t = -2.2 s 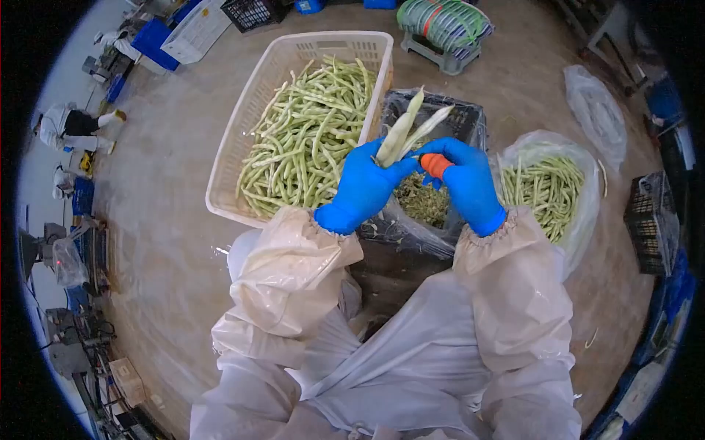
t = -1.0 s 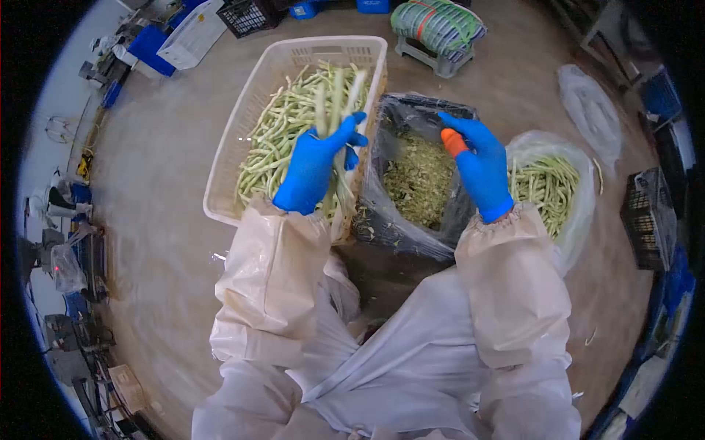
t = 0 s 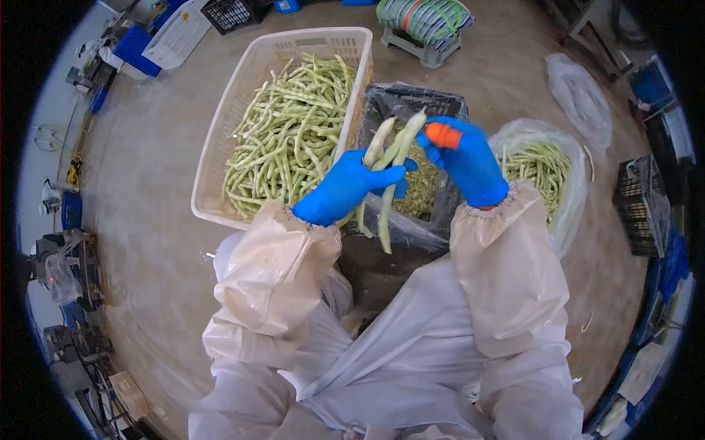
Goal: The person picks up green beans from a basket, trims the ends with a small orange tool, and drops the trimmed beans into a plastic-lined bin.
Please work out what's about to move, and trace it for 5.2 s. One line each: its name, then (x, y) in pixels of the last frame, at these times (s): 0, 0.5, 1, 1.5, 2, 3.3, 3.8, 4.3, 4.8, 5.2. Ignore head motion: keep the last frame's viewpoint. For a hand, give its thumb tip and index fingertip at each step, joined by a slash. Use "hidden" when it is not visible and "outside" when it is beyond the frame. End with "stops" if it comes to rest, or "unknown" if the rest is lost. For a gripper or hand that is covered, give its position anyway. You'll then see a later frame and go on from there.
small orange thumb cutter: (443, 135) (415, 156) (419, 161) (430, 157) (406, 173) (437, 133) (439, 149) (461, 133) (453, 135) (431, 154)
small bunch of green beans: (386, 163) (312, 131) (309, 112) (283, 120) (378, 164) (376, 156) (380, 157) (387, 153) (393, 152) (388, 147)
left hand: (402, 173)/(405, 169) (313, 109)/(325, 101) (315, 111)/(313, 105) (277, 104)/(254, 98) (395, 168)/(388, 159) (397, 165)/(397, 149) (394, 167)/(375, 166) (400, 158)/(401, 172) (410, 160)/(403, 157) (402, 152)/(385, 150)
right hand: (433, 132)/(421, 133) (412, 154)/(402, 140) (415, 159)/(411, 156) (431, 155)/(428, 148) (408, 167)/(388, 159) (435, 126)/(426, 104) (437, 143)/(429, 138) (454, 126)/(442, 121) (444, 125)/(434, 121) (420, 148)/(413, 145)

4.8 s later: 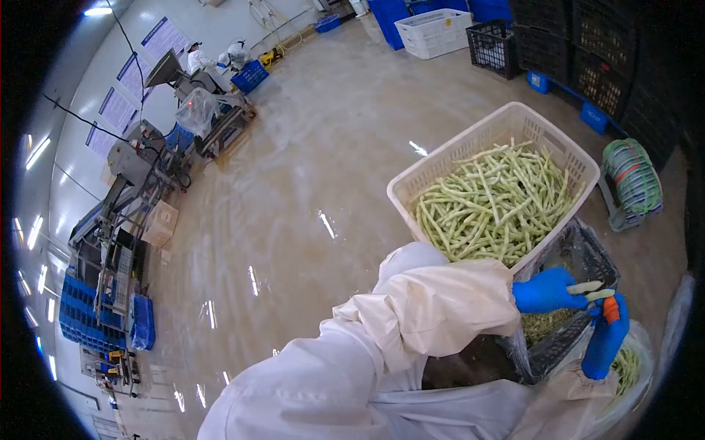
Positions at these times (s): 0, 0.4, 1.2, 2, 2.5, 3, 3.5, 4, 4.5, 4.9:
small orange thumb cutter: (610, 309) (590, 310) (585, 308) (596, 309) (576, 309) (591, 307) (606, 305) (599, 310) (574, 307) (571, 308)
small bunch of green beans: (575, 290) (574, 284) (556, 237) (566, 250) (569, 292) (569, 279) (502, 183) (493, 187) (564, 292) (562, 271)
left hand: (583, 306)/(576, 299) (582, 296)/(571, 285) (570, 235)/(567, 245) (572, 264)/(562, 261) (562, 294)/(575, 291) (580, 291)/(578, 285) (506, 148)/(510, 146) (511, 152)/(508, 148) (564, 316)/(556, 316) (570, 292)/(566, 289)
right hand: (612, 298)/(608, 291) (588, 301)/(585, 295) (585, 298)/(587, 282) (597, 305)/(599, 295) (579, 305)/(574, 296) (590, 300)/(586, 293) (607, 297)/(605, 288) (605, 299)/(615, 283) (572, 305)/(574, 294) (572, 310)/(574, 302)

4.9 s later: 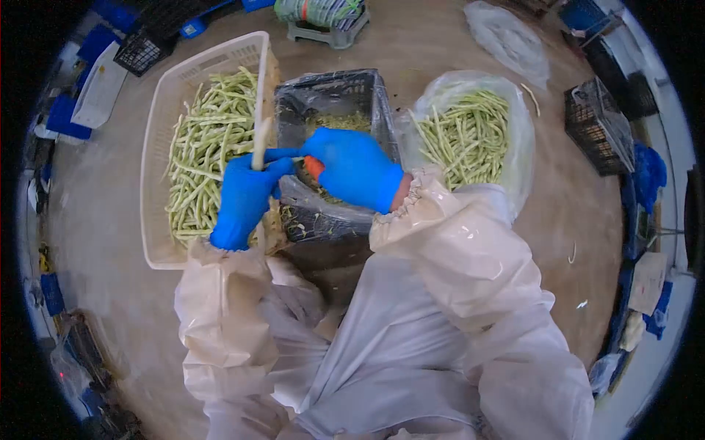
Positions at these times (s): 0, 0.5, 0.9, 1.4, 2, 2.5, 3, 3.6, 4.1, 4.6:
small orange thumb cutter: (313, 166) (315, 149) (314, 151) (309, 166) (302, 167) (329, 114) (322, 143) (331, 140) (301, 170) (316, 173)
small bunch of green beans: (259, 161) (241, 166) (226, 180) (176, 185) (147, 191) (251, 156) (253, 157) (224, 163) (224, 171) (280, 163)
left hand: (290, 162)/(289, 161) (264, 142)/(271, 139) (222, 137)/(238, 125) (153, 152)/(154, 140) (135, 151)/(138, 144) (267, 159)/(263, 142) (269, 159)/(259, 149) (214, 130)/(238, 123) (206, 133)/(228, 124) (295, 171)/(291, 147)
right hand: (316, 167)/(310, 159) (311, 151)/(304, 148) (309, 151)/(301, 140) (300, 166)/(294, 151) (289, 166)/(288, 178) (317, 112)/(309, 131) (317, 140)/(311, 130) (323, 136)/(318, 128) (293, 170)/(284, 174) (312, 170)/(309, 166)

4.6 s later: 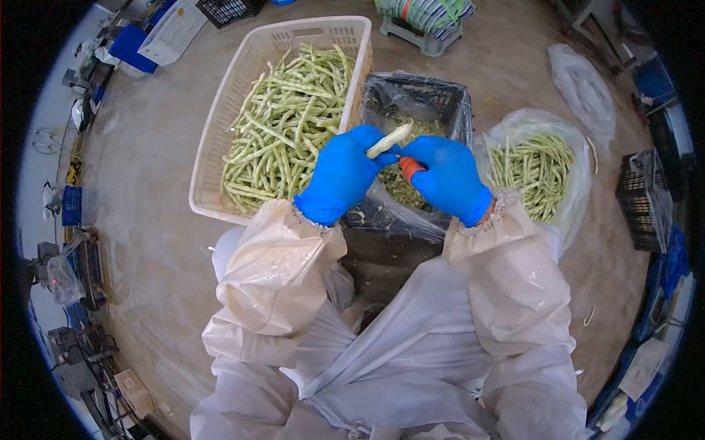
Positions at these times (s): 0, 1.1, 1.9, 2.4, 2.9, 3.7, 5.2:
small orange thumb cutter: (410, 168) (376, 182) (415, 143) (406, 154) (421, 145) (473, 115) (417, 154)
small bunch of green beans: (377, 148) (298, 141) (370, 140) (379, 144) (375, 145) (281, 106) (357, 141)
left hand: (388, 160)/(390, 137) (278, 97)/(280, 87) (386, 147)/(385, 134) (389, 147)/(386, 135) (393, 140)/(397, 134) (212, 93)/(219, 84) (389, 154)/(382, 140)
right hand: (408, 165)/(405, 160) (368, 184)/(359, 179) (409, 142)/(406, 133) (404, 150)/(397, 137) (408, 139)/(402, 144) (472, 112)/(475, 107) (413, 146)/(407, 140)

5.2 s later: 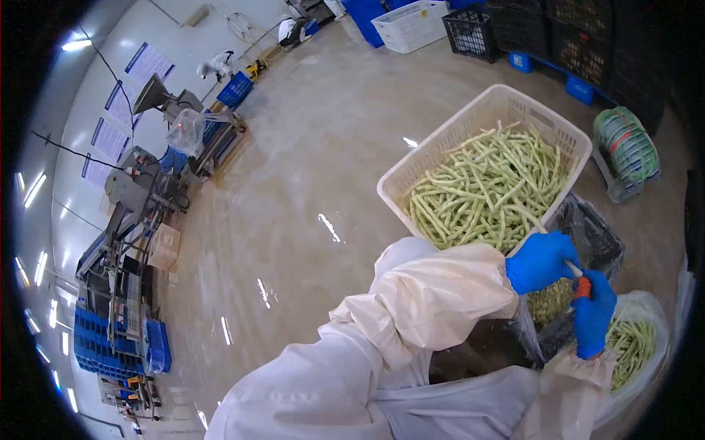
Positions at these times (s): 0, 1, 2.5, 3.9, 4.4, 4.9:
small orange thumb cutter: (582, 287) (648, 327) (571, 380) (586, 359) (622, 390) (648, 325)
large bunch of green beans: hidden hidden hidden hidden (630, 390) (643, 330)
left hand: (571, 275)/(572, 262) (551, 203)/(544, 179) (565, 253)/(568, 238) (568, 268)/(572, 253) (580, 277)/(584, 262) (613, 299)/(625, 289)
right hand: (584, 280)/(582, 273) (648, 329)/(649, 322) (573, 379)/(570, 387) (588, 358)/(591, 359) (624, 386)/(627, 384) (651, 321)/(642, 308)

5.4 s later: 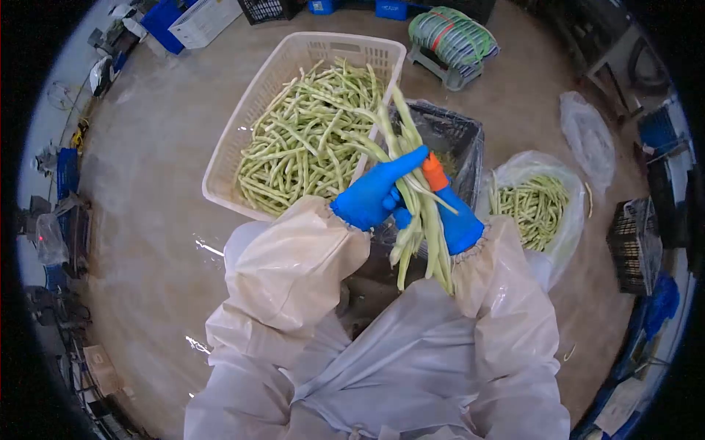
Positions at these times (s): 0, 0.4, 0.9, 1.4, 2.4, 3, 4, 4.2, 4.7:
small orange thumb cutter: (433, 172) (442, 160) (408, 183) (442, 159) (442, 160) (476, 144) (456, 164) (444, 171) (428, 185)
large bunch of green beans: (414, 189) (390, 155) (382, 137) (375, 143) (409, 174) (395, 156) (362, 132) (345, 128) (349, 122)
left hand: (411, 164)/(424, 167) (381, 118)/(388, 129) (403, 133)/(409, 132) (388, 128)/(393, 117) (435, 195)/(432, 169) (418, 169)/(409, 156) (379, 126)/(384, 122) (356, 113)/(363, 108) (366, 117)/(366, 112)
right hand: (432, 159)/(396, 184) (445, 153)/(390, 161) (405, 173)/(389, 185) (437, 150)/(411, 170) (436, 155)/(438, 141) (470, 138)/(464, 125) (452, 157)/(443, 151) (440, 166)/(432, 157) (424, 181)/(420, 183)

